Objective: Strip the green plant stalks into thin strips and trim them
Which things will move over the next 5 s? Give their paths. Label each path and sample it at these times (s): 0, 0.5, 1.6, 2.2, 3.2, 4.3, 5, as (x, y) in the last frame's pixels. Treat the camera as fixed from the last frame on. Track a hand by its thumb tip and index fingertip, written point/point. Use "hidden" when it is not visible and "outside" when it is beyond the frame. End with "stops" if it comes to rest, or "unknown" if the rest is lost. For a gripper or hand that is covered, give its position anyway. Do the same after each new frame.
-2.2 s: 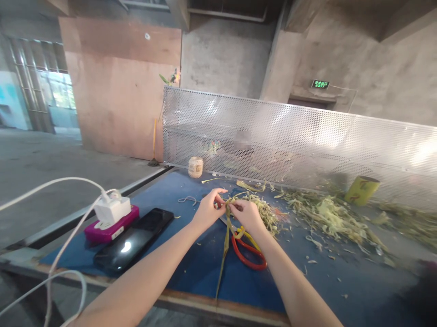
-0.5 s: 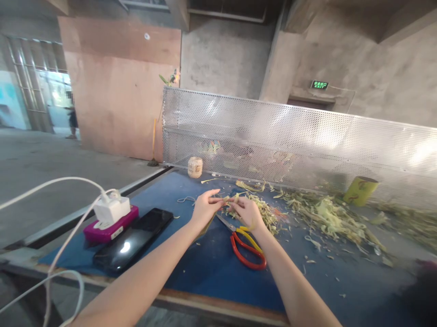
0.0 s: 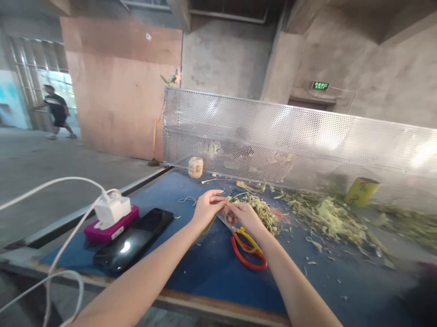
bunch of green plant strips: (222, 208) (228, 212) (228, 211) (228, 212) (231, 213) (226, 228) (230, 228)
left hand: (226, 203)/(224, 193) (230, 204)/(231, 195) (231, 205)/(230, 194) (232, 205)/(229, 191) (232, 207)/(232, 197) (206, 170)/(203, 167) (207, 174)/(203, 170)
right hand: (227, 203)/(227, 212) (229, 200)/(224, 217) (235, 199)/(236, 203) (234, 200)/(234, 202) (234, 202)/(234, 206) (231, 215)/(226, 215) (236, 211)/(232, 212)

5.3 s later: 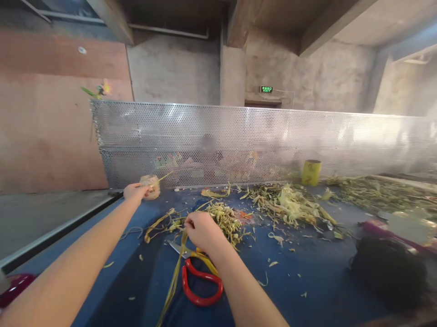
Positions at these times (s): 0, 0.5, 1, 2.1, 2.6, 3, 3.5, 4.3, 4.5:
bunch of green plant strips: (180, 262) (162, 299) (164, 280) (166, 271) (166, 270) (166, 265) (164, 251) (151, 240) (151, 240)
single thin green plant strip: (172, 197) (164, 207) (143, 299) (160, 292) (147, 287) (148, 273) hidden hidden hidden
right hand: (189, 226)/(185, 230) (164, 249)/(163, 251) (174, 243)/(181, 242) (176, 235)/(184, 232) (178, 225)/(186, 226) (186, 214)/(190, 219) (186, 223)/(189, 223) (208, 270)/(199, 245) (205, 271)/(200, 244)

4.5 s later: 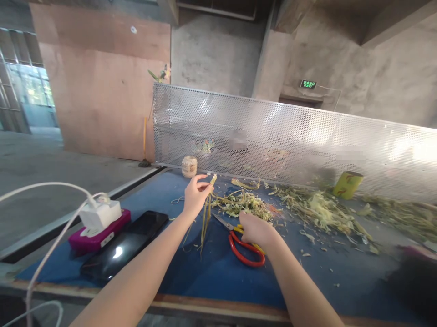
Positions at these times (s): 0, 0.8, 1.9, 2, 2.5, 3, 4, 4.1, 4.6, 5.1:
scissors with red and yellow handles: (242, 242) (236, 215) (246, 200) (246, 200) (242, 204) (242, 204) (243, 205) (243, 205) (261, 203) (245, 206)
bunch of green plant strips: (208, 206) (203, 200) (208, 184) (209, 184) (210, 188) (210, 189) (210, 187) (210, 187) (212, 189) (208, 193)
left hand: (212, 186)/(208, 178) (205, 180)/(200, 175) (210, 184)/(207, 174) (210, 184)/(206, 173) (214, 186)/(210, 174) (215, 188)/(212, 175) (212, 187)/(210, 176) (212, 187)/(210, 176) (214, 190)/(211, 180) (208, 187)/(210, 178)
right hand: (248, 239)/(240, 220) (241, 212)/(241, 207) (239, 205)/(246, 195) (238, 205)/(245, 195) (233, 206)/(242, 197) (235, 205)/(243, 196) (236, 204)/(241, 195) (236, 204)/(242, 196) (260, 200)/(266, 201) (240, 209)/(247, 201)

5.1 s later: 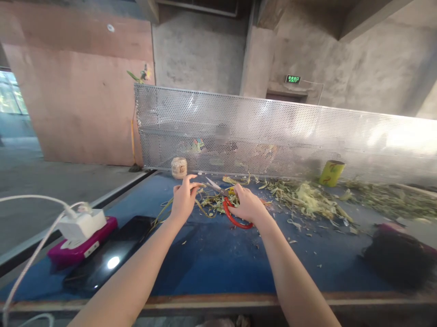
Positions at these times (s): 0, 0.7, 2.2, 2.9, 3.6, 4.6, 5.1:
scissors with red and yellow handles: (232, 203) (233, 203) (242, 200) (226, 232) stops
bunch of green plant strips: (195, 193) (195, 190) (196, 189) (204, 192) (218, 197) (220, 196) (218, 201)
left hand: (196, 187)/(197, 178) (197, 186)/(198, 183) (197, 186)/(194, 182) (208, 188)/(200, 181) (219, 198)/(217, 193) (218, 200)/(217, 189) (219, 206)/(217, 188)
right hand: (228, 206)/(235, 197) (229, 207)/(234, 201) (238, 199)/(243, 196) (221, 201)/(220, 200) (222, 194)/(222, 200) (222, 194)/(225, 185) (218, 195)/(224, 198)

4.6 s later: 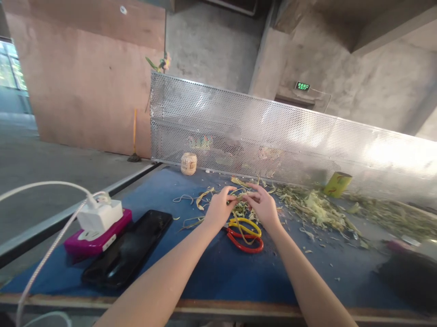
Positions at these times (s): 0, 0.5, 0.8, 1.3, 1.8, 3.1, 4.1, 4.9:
bunch of green plant strips: (240, 197) (238, 202) (242, 201) (249, 201) (246, 198) (250, 199) (260, 194) (262, 194)
left hand: (237, 201)/(237, 190) (238, 208)/(234, 189) (236, 210)/(236, 198) (244, 214)/(244, 205) (245, 210)/(245, 203) (245, 214)/(243, 194) (245, 206)/(242, 191) (241, 201)/(247, 193)
right hand: (243, 196)/(245, 187) (241, 196)/(245, 200) (251, 196)/(251, 197) (259, 193)/(259, 195) (259, 206)/(246, 191) (252, 199)/(248, 202) (271, 189)/(268, 192) (263, 194)/(257, 190)

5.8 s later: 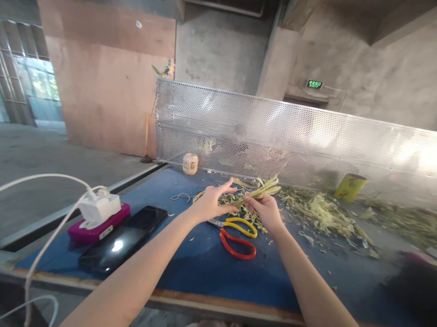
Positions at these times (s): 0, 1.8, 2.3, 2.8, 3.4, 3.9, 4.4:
bunch of green plant strips: (258, 193) (221, 169) (223, 169) (211, 167) (214, 173) (209, 159) (205, 158)
left hand: (237, 208)/(235, 178) (218, 183)/(213, 168) (216, 181)/(210, 167) (212, 176)/(211, 172) (214, 186)/(216, 182) (205, 176)/(210, 167) (199, 173)/(205, 169)

